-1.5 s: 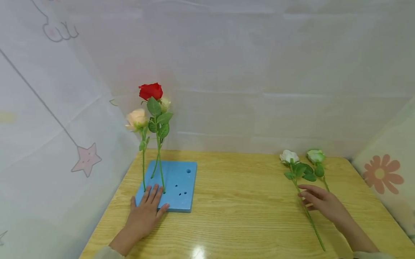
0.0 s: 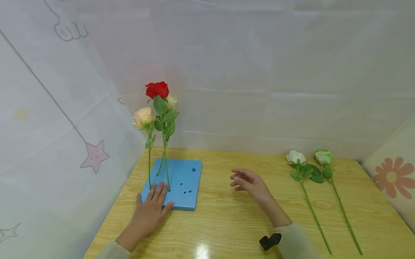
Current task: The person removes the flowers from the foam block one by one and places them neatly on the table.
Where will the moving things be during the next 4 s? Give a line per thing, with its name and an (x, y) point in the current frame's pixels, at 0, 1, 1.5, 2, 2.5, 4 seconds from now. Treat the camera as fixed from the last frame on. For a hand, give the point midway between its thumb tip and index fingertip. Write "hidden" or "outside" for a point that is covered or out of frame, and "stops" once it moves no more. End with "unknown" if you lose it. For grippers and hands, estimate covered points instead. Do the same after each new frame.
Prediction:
red rose: (163, 131) (163, 131) (163, 131) (163, 131) (163, 131) (172, 118)
right hand: (228, 175) (182, 163) (172, 157) (161, 157) (155, 158) (164, 148)

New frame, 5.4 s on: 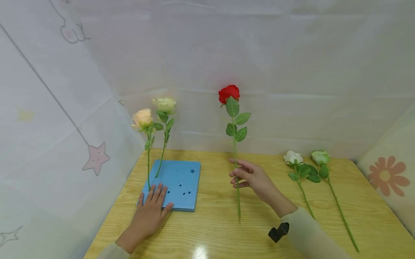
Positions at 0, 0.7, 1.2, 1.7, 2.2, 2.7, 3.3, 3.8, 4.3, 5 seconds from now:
red rose: (235, 142) (263, 158) (277, 172) (284, 179) (284, 185) (285, 188) stops
right hand: (226, 165) (255, 178) (271, 190) (279, 196) (280, 200) (281, 204) (281, 207) (284, 200) (264, 188) (235, 176)

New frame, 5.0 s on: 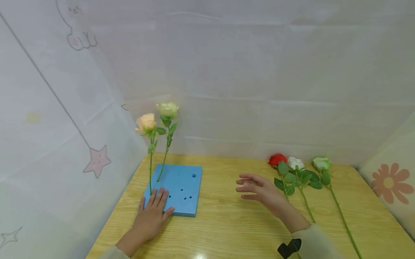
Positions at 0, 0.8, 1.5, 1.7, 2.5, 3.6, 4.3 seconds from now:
peach rose: (151, 150) (151, 150) (151, 150) (151, 150) (151, 150) (149, 150) (150, 139)
right hand: (237, 180) (203, 172) (177, 169) (171, 166) (151, 166) (139, 170) (140, 158)

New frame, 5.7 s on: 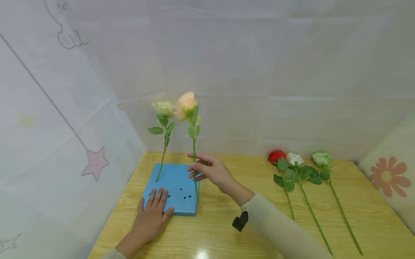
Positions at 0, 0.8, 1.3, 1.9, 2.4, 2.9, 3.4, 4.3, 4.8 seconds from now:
peach rose: (194, 142) (236, 159) (259, 175) (270, 184) (270, 186) (267, 185) (268, 187) stops
right hand: (184, 160) (226, 171) (249, 180) (260, 189) (261, 189) (259, 188) (259, 190) (260, 191) (265, 191)

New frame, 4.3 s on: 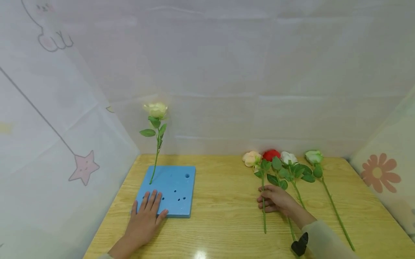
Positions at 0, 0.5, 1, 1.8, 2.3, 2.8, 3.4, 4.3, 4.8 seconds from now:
right hand: (255, 191) (259, 191) (251, 180) (214, 171) (191, 167) (169, 160) (154, 158) (141, 163) (143, 157)

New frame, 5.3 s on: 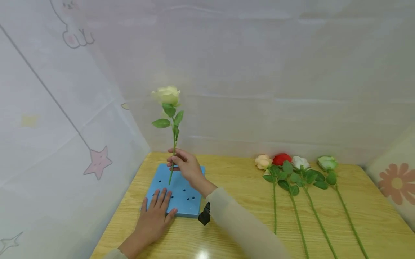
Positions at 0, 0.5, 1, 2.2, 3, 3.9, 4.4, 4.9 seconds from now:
pale yellow rose: (175, 134) (184, 140) (202, 146) (222, 153) (239, 157) (249, 172) (253, 177) (254, 182)
right hand: (164, 153) (176, 161) (192, 166) (212, 170) (229, 174) (240, 186) (243, 190) (246, 192)

